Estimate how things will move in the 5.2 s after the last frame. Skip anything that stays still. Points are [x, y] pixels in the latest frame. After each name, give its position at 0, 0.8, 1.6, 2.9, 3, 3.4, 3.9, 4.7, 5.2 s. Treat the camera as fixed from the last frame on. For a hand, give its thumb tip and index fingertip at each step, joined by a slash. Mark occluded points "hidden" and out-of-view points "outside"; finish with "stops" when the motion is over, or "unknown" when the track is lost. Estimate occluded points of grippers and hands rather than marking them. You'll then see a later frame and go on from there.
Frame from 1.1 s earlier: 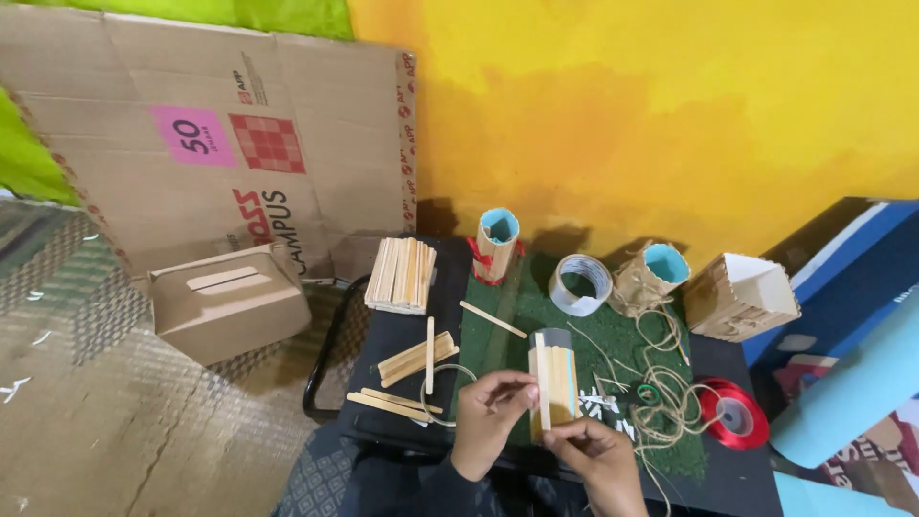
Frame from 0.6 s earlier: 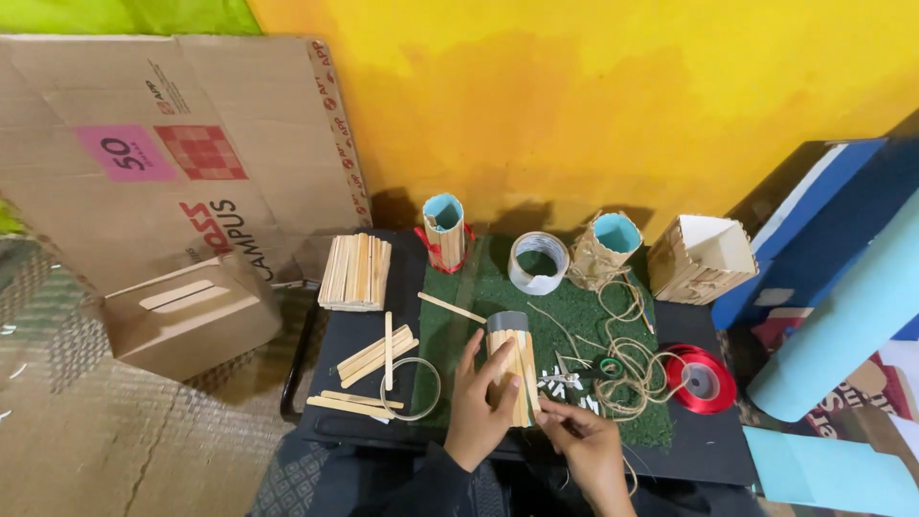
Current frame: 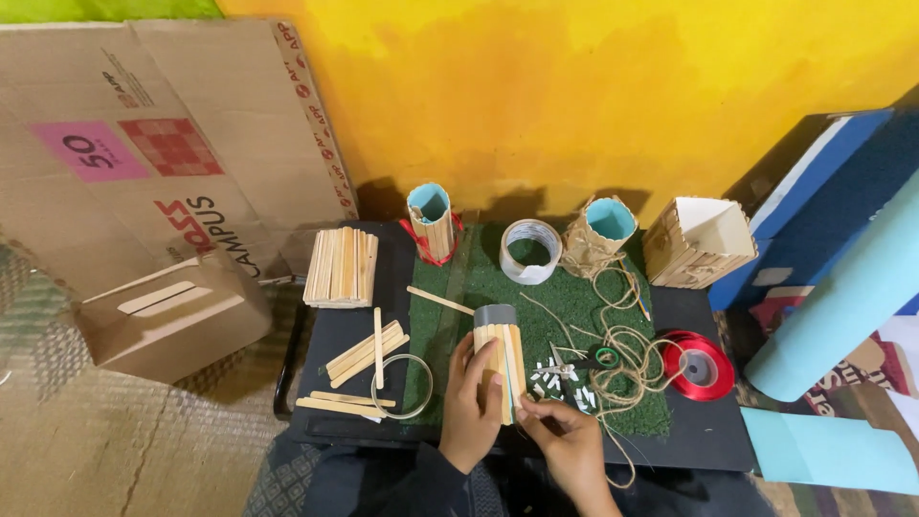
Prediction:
gray tube covered with popsicle sticks: [498, 362] [495, 365] [493, 371] [492, 368] [492, 370] [477, 368] [478, 374] [485, 374] [487, 372]
wooden popsicle stick with white tape: [513, 371] [498, 372] [492, 377] [497, 377] [499, 379] [533, 388] [481, 379] stops
left hand: [499, 380]/[497, 342] [498, 378]/[482, 332] [493, 377]/[483, 338] [487, 383]/[479, 345] [486, 381]/[473, 344] [474, 375]/[482, 366] [466, 382]/[470, 351] [487, 398]/[487, 360] [482, 394]/[485, 360]
right hand: [522, 418]/[520, 407] [497, 430]/[501, 427] [496, 429]/[504, 392] [499, 440]/[504, 428] [509, 436]/[513, 423] [560, 346]/[557, 333] [490, 334]/[486, 325] [494, 335]/[487, 323] [496, 341]/[494, 332]

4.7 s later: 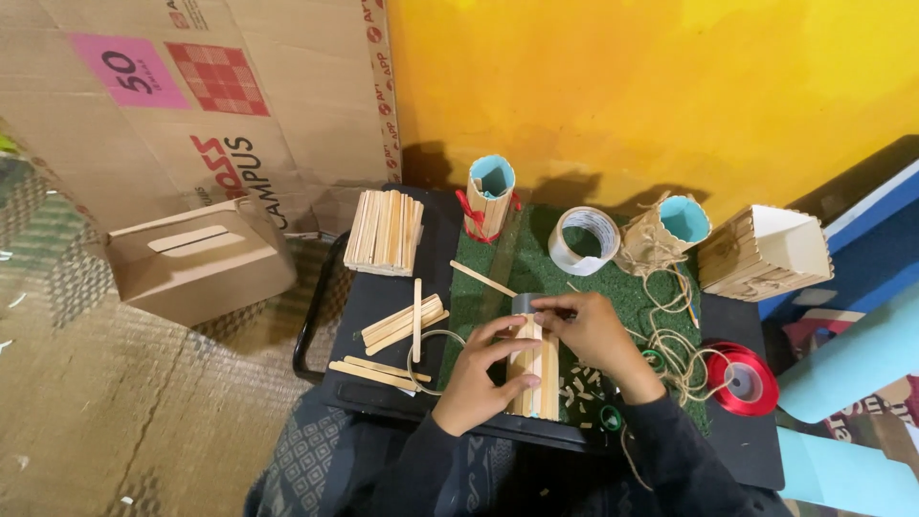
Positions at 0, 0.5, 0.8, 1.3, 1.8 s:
left hand: [535, 384]/[539, 346] [531, 380]/[538, 346] [531, 377]/[539, 339] [533, 386]/[541, 340] [539, 384]/[535, 323]
right hand: [544, 320]/[537, 306] [543, 326]/[542, 316] [544, 323]/[545, 317] [542, 323]/[544, 307] [545, 335]/[547, 325]

